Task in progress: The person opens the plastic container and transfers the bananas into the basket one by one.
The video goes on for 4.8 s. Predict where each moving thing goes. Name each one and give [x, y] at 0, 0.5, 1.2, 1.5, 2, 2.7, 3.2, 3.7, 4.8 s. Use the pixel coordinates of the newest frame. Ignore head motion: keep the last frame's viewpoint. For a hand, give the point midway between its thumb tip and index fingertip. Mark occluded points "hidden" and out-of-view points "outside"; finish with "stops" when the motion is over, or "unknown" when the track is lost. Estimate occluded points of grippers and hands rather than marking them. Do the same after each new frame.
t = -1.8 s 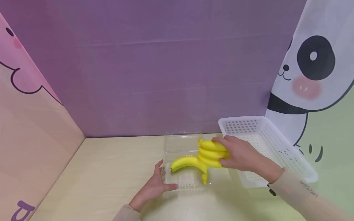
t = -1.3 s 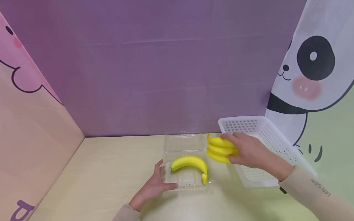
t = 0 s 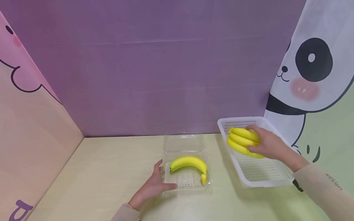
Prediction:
bunch of three yellow bananas: [244, 142] [250, 142] [252, 142] [254, 143] [254, 150] [261, 155] [265, 156] [268, 157] [270, 158]
right hand: [239, 137] [245, 137] [247, 138] [247, 138] [248, 145] [254, 150] [258, 151] [262, 151] [255, 145]

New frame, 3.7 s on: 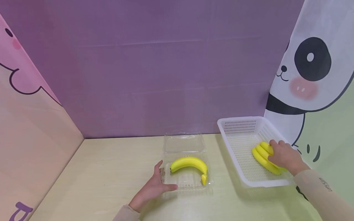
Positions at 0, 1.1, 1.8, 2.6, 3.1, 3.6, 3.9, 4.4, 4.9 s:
right hand: [262, 151] [255, 145] [244, 143] [232, 142] [224, 142] [216, 141] [209, 143] [202, 144] [193, 145]

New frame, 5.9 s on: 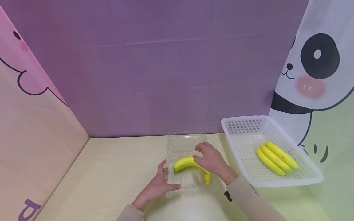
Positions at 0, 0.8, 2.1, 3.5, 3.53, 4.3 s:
single yellow banana: [194, 161] [194, 161] [189, 167] [188, 160] [188, 160] [195, 153]
right hand: [189, 153] [186, 158] [178, 166] [180, 160] [180, 160] [187, 154]

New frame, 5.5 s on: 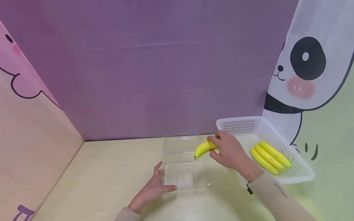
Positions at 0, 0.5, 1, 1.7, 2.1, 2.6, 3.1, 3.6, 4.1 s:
single yellow banana: [213, 145] [223, 145] [235, 143] [247, 145] [253, 147] [255, 151] [254, 153] [251, 157] [249, 158]
right hand: [205, 144] [215, 145] [227, 144] [237, 144] [243, 146] [245, 150] [245, 152] [244, 155] [240, 152]

